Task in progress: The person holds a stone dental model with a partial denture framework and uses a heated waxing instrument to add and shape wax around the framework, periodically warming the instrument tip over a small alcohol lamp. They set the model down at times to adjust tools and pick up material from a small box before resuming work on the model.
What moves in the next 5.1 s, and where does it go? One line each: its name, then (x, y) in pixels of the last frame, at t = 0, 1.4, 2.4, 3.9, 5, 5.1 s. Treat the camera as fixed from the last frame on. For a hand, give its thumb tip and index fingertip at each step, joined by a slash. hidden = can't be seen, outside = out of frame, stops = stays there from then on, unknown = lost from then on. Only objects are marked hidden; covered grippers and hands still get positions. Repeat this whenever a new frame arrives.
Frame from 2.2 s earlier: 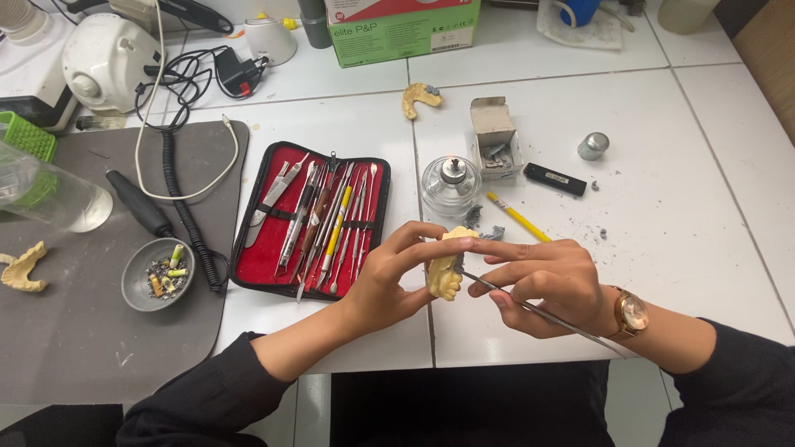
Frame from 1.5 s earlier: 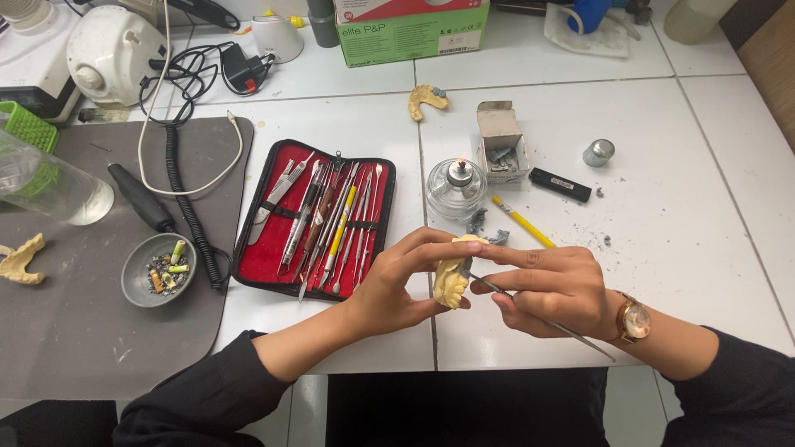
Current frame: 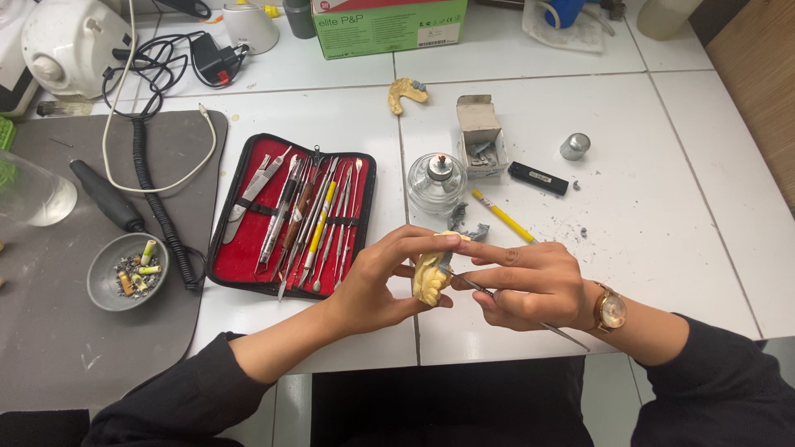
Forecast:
left hand: (452, 306)/(457, 238) (446, 292)/(458, 237) (444, 297)/(456, 245) (444, 284)/(456, 233) stops
right hand: (471, 287)/(518, 299) (473, 287)/(519, 300) (474, 293)/(516, 302) (481, 287)/(519, 300) (487, 280)/(513, 293) (489, 283)/(518, 298)

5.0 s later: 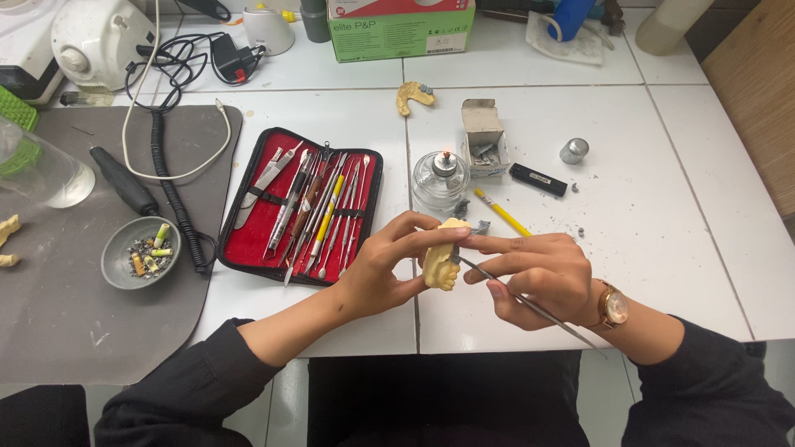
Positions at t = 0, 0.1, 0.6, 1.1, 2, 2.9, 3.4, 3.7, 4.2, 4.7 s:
yellow stone dental model with gray wax: (442, 258) (443, 256) (433, 255) (430, 256) (425, 269) (425, 275) (426, 275) stops
long metal waxing instrument: (529, 304) (529, 308) (538, 268) (530, 281) (530, 281) (527, 287) stops
left hand: (443, 281)/(464, 233) (442, 279)/(464, 231) (444, 290)/(456, 216) (427, 281)/(455, 215) (434, 299)/(445, 232) (427, 308)/(442, 241) (429, 309)/(445, 240) (429, 309)/(446, 243) stops
right hand: (487, 273)/(511, 285) (489, 277)/(516, 290) (492, 244)/(513, 250) (487, 258)/(495, 251) (458, 277)/(483, 273) (459, 277)/(484, 280) (461, 277)/(484, 281) stops

